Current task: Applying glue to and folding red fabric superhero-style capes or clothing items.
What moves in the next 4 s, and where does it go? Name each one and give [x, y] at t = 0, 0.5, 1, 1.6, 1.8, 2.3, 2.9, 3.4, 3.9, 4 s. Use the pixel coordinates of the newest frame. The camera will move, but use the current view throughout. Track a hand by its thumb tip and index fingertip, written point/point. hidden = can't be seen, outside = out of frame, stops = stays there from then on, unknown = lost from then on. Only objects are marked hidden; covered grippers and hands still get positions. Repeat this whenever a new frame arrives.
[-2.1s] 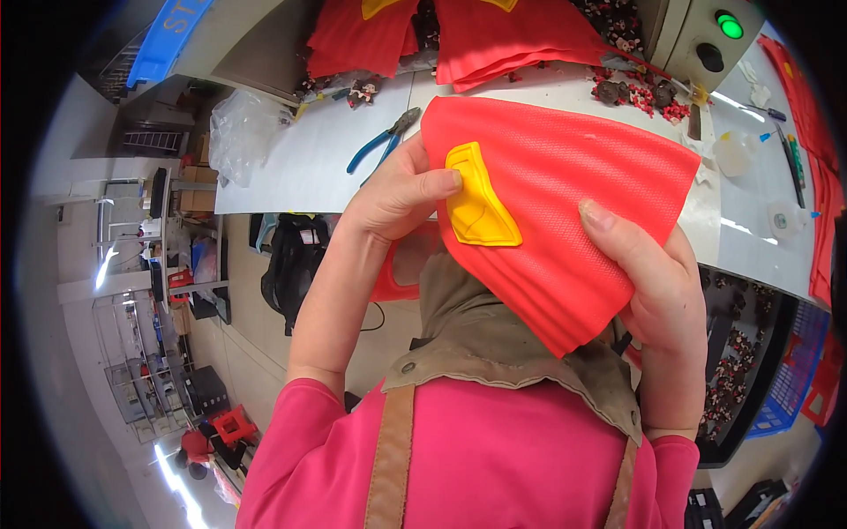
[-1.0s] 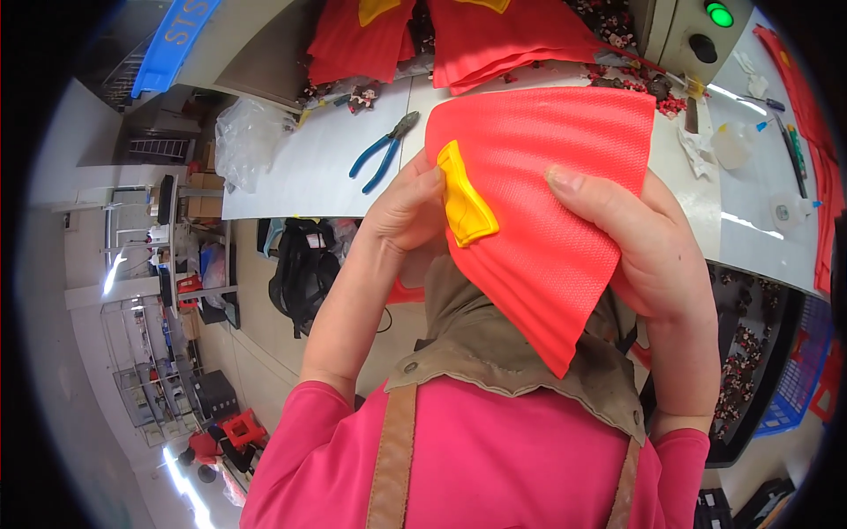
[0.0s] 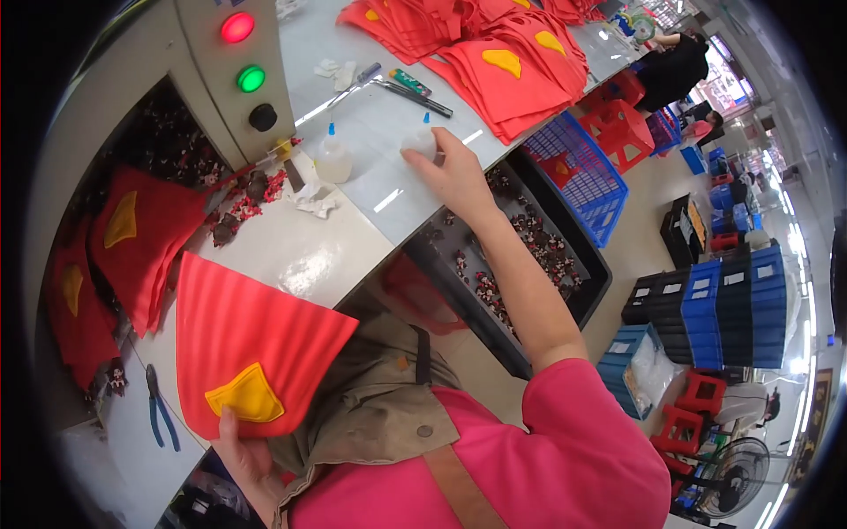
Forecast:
red cape with yellow emblem: [251, 344] [260, 346] [260, 368] stops
white glue bottle with blue nozzle: [420, 145] [332, 263] [311, 315] [292, 349] stops
left hand: [216, 411]/[206, 385] [228, 416]/[203, 387] [250, 406]/[233, 373] stops
right hand: [405, 164]/[425, 135] [330, 308]/[313, 270] [341, 338]/[317, 299] [331, 370]/[318, 320] [330, 365]/[318, 322] stops

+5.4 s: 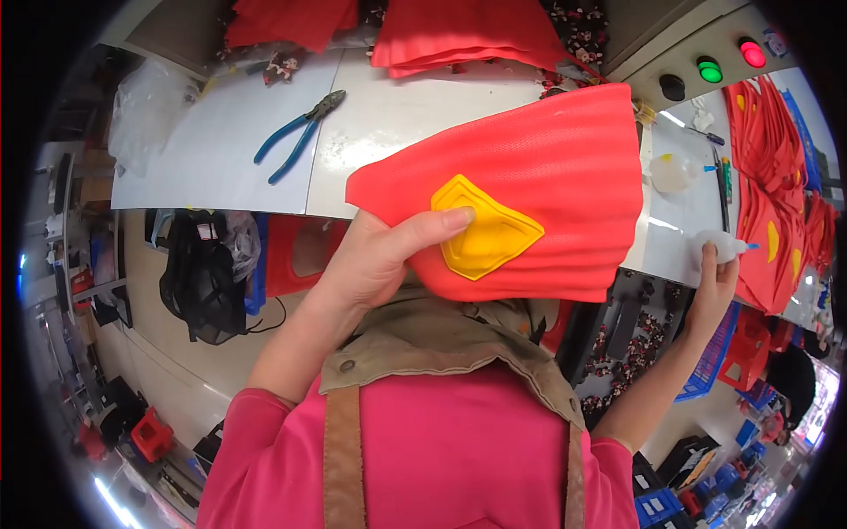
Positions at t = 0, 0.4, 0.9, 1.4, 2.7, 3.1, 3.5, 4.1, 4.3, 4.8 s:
red cape with yellow emblem: [516, 201] [523, 197] [513, 192] [485, 186] [485, 192] [488, 195] [489, 197] [500, 205] [510, 208] [507, 205]
white glue bottle with blue nozzle: [720, 246] [718, 240] hidden hidden [680, 224] stops
yellowish glue bottle with blue nozzle: [675, 173] [675, 173] [675, 173] [716, 220] [588, 250] [589, 252] [589, 252] [708, 211] [686, 193] [672, 188]
left hand: [463, 212]/[466, 163] [462, 204]/[467, 160] [429, 213]/[429, 160] [429, 203]/[438, 167] [448, 216]/[459, 188] [451, 217]/[463, 192] [452, 218]/[464, 192] [453, 207]/[467, 184] [460, 206]/[474, 181] [473, 221]/[483, 201]
right hand: [713, 247]/[719, 237] [707, 238]/[716, 235] [671, 204]/[710, 191] [700, 226]/[710, 194] [574, 280]/[600, 240] [576, 282]/[602, 240] [577, 282]/[603, 242] [706, 221]/[710, 199] [673, 197]/[680, 189] [596, 278]/[618, 248]

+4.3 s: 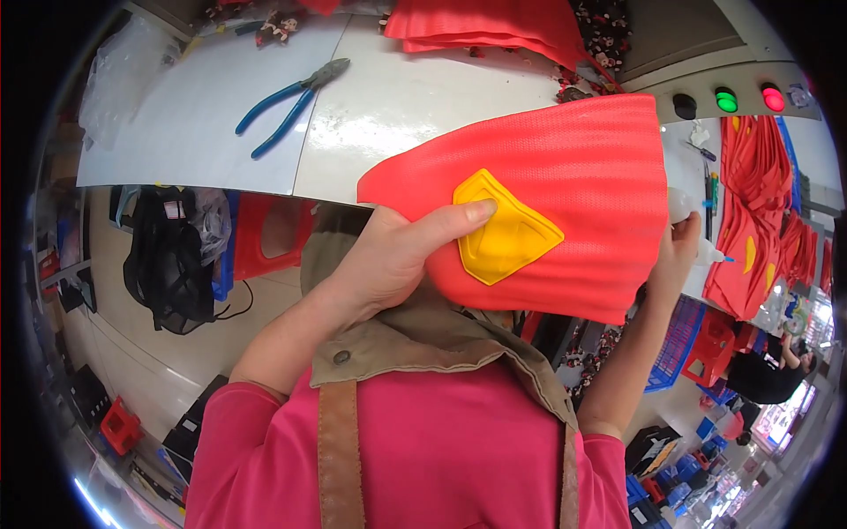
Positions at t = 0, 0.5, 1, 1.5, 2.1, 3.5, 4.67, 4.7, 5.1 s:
red cape with yellow emblem: [532, 209] [528, 205] [509, 203] [515, 207] [517, 208] [515, 180] [498, 178] [497, 179] [498, 172]
left hand: [482, 202]/[494, 175] [494, 219]/[500, 197] [483, 223]/[490, 207] [486, 235]/[495, 211] [494, 251]/[499, 208] [432, 182]/[437, 191] [430, 171]/[434, 170] [427, 169]/[433, 166] [422, 166]/[428, 162]
right hand: [666, 208]/[672, 200] [607, 286]/[637, 262] [522, 259]/[515, 226] [527, 270]/[520, 236] [525, 258]/[530, 243] [506, 213]/[510, 202] [497, 204]/[497, 194] [493, 202]/[493, 191] [480, 196]/[482, 191]

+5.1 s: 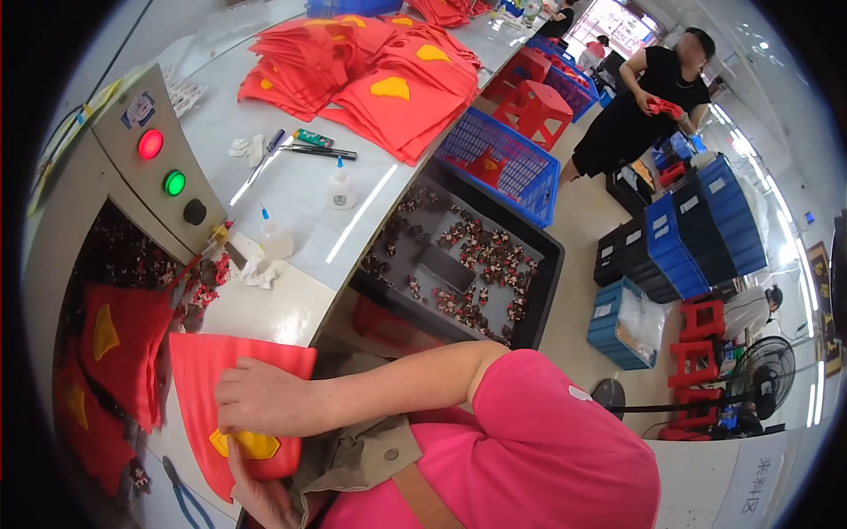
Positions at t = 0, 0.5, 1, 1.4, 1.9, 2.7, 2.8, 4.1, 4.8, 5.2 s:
right hand: [238, 433]/[236, 430] [241, 434]/[234, 428] [240, 432]/[235, 428] [239, 430]/[237, 428] [239, 434]/[236, 430] [429, 117]/[432, 128] [428, 113]/[430, 126] [507, 135]/[467, 154] [356, 277]/[346, 283] [329, 318]/[330, 315]

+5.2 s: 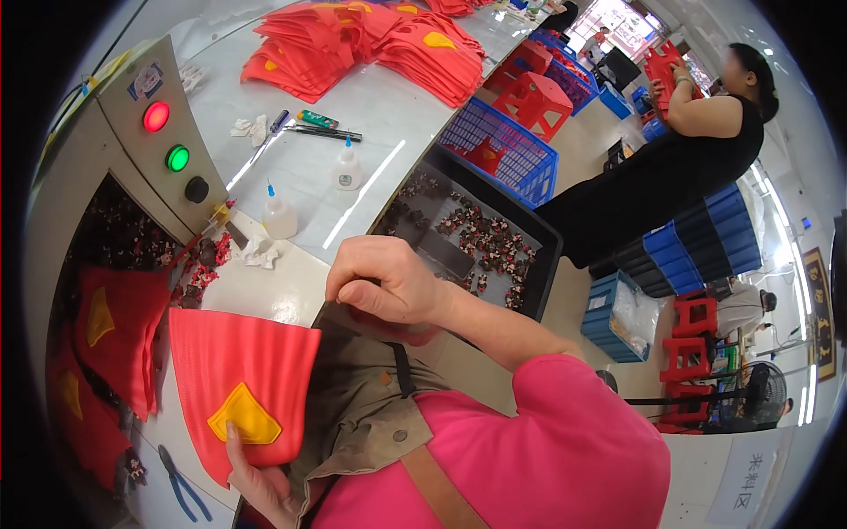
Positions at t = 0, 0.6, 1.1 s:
red cape with yellow emblem: [240, 382] [239, 380] [245, 400]
left hand: [223, 433]/[232, 419] [224, 430]/[233, 416] [229, 457]/[232, 437]
right hand: [338, 294]/[337, 292] [321, 348]/[324, 333] [291, 325]/[275, 287]

